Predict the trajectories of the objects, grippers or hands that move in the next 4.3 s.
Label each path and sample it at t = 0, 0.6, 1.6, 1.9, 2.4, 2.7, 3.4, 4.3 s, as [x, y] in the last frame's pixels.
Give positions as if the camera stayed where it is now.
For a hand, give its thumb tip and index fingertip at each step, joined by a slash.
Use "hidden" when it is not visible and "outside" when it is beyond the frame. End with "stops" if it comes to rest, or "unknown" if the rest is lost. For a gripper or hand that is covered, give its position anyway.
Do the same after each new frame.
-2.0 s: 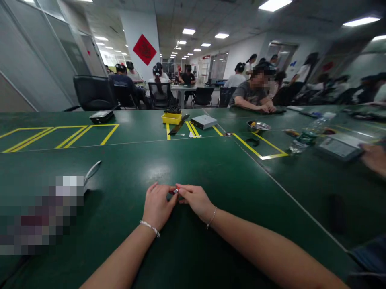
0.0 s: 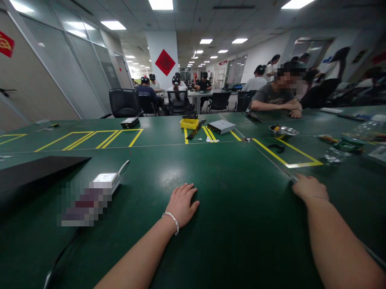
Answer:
small dark red USB drive: [294, 179] [294, 179] [195, 194] stops
small orange-red cap: hidden hidden [316, 184] [286, 179] [235, 171] [201, 190] [204, 191] [201, 192]
right hand: [296, 181]/[291, 177] [297, 182]/[295, 177] [272, 173]/[275, 165] [303, 186]/[301, 184] [238, 176]/[234, 173] [201, 191]/[201, 188] [203, 193]/[203, 190] [201, 194]/[200, 187]

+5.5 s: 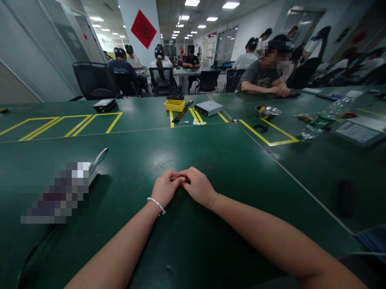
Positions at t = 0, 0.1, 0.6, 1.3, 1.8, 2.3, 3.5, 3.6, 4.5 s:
small dark red USB drive: [182, 177] [185, 176] [231, 169] [284, 160] [256, 156] [229, 151] [182, 181] [181, 181] [177, 178]
small orange-red cap: [188, 175] [188, 175] [236, 171] [293, 166] [293, 166] [293, 166] hidden hidden [186, 177]
left hand: [183, 179]/[181, 179] [184, 179]/[182, 178] [186, 183]/[185, 172] [186, 186]/[185, 172] [186, 187]/[186, 174] [184, 183]/[185, 172] [182, 183]/[185, 179] [182, 183]/[184, 179] [182, 179]/[186, 177]
right hand: [183, 182]/[177, 177] [184, 179]/[181, 175] [282, 161]/[281, 157] [194, 178]/[189, 167] [279, 157]/[283, 151] [230, 154]/[226, 147] [276, 162]/[277, 161] [276, 161]/[276, 160] [191, 179]/[189, 175]

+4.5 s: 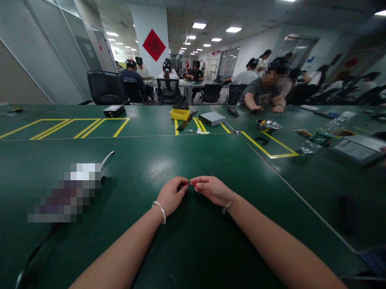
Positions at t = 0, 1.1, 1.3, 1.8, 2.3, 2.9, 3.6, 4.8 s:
small dark red USB drive: [185, 185] [188, 186] [186, 186] [184, 184] [185, 184] [186, 184] [273, 161] [298, 179]
small orange-red cap: [193, 184] [194, 182] [192, 183] [191, 181] [191, 181] [191, 181] [273, 157] [292, 173]
left hand: [186, 187]/[190, 184] [188, 189]/[189, 186] [187, 188]/[186, 186] [185, 185]/[185, 184] [186, 185]/[186, 183] [186, 185]/[186, 183] [188, 194]/[191, 186] [188, 193]/[189, 183]
right hand: [195, 186]/[194, 182] [194, 187]/[192, 182] [193, 184]/[189, 180] [191, 187]/[187, 180] [192, 186]/[188, 178] [191, 185]/[188, 179] [273, 161]/[270, 159] [251, 162]/[253, 155]

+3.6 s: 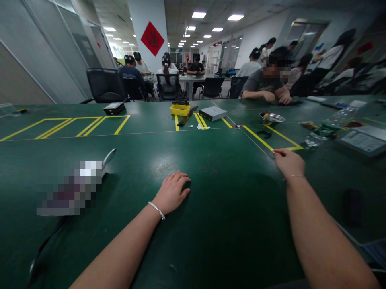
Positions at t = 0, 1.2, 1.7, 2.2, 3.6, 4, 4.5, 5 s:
small dark red USB drive: [274, 154] [300, 172] [300, 172] hidden [183, 179] [177, 173] [179, 175] [181, 177]
small orange-red cap: [274, 151] [294, 166] [294, 166] hidden hidden hidden [187, 170] [188, 170]
left hand: [188, 189]/[191, 181] [188, 188]/[189, 178] [189, 188]/[190, 176] [189, 188]/[190, 177] [187, 182]/[184, 185] [181, 174]/[179, 180] [182, 178]/[182, 177] [183, 180]/[180, 180]
right hand: [274, 155]/[272, 153] [252, 157]/[254, 149] [240, 159]/[240, 151] unknown

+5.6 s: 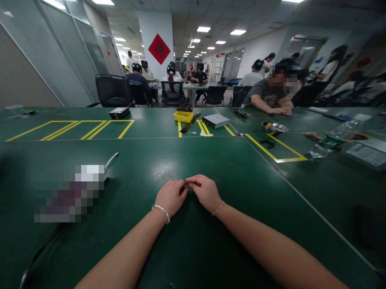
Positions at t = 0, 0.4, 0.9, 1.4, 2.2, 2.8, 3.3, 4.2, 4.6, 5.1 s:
small dark red USB drive: [185, 186] [182, 186] [182, 188] [183, 189] [247, 183] [294, 179] [278, 171] [254, 161] [229, 169] [185, 184]
small orange-red cap: [189, 182] hidden hidden hidden hidden [294, 177] [294, 177] [294, 177] [294, 177] [264, 178]
left hand: [186, 189]/[186, 190] [184, 187]/[182, 190] [184, 188]/[183, 191] [187, 190]/[184, 191] [184, 191]/[184, 183] [185, 191]/[185, 176] [187, 193]/[188, 181] [186, 191]/[187, 182] [188, 190]/[188, 190] [185, 186]/[184, 188]
right hand: [191, 184]/[186, 181] [191, 190]/[180, 179] [189, 192]/[181, 180] [187, 187]/[185, 180] unknown

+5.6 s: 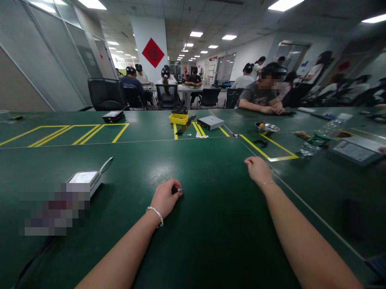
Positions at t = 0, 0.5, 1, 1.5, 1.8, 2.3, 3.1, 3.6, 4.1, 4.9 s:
small dark red USB drive: [180, 189] [181, 186] [182, 187] [180, 185] [178, 184] [215, 165] [257, 170] [281, 172] [249, 176] [192, 183]
small orange-red cap: [227, 180] [193, 183] [193, 180] [184, 182] [181, 180] hidden hidden hidden hidden [280, 175]
right hand: [247, 163]/[245, 165] [194, 180]/[194, 181] [192, 183]/[191, 180] [186, 188]/[180, 180] [185, 189]/[179, 179] [216, 165]/[214, 164] [257, 160]/[260, 154] [206, 181]/[201, 170] unknown

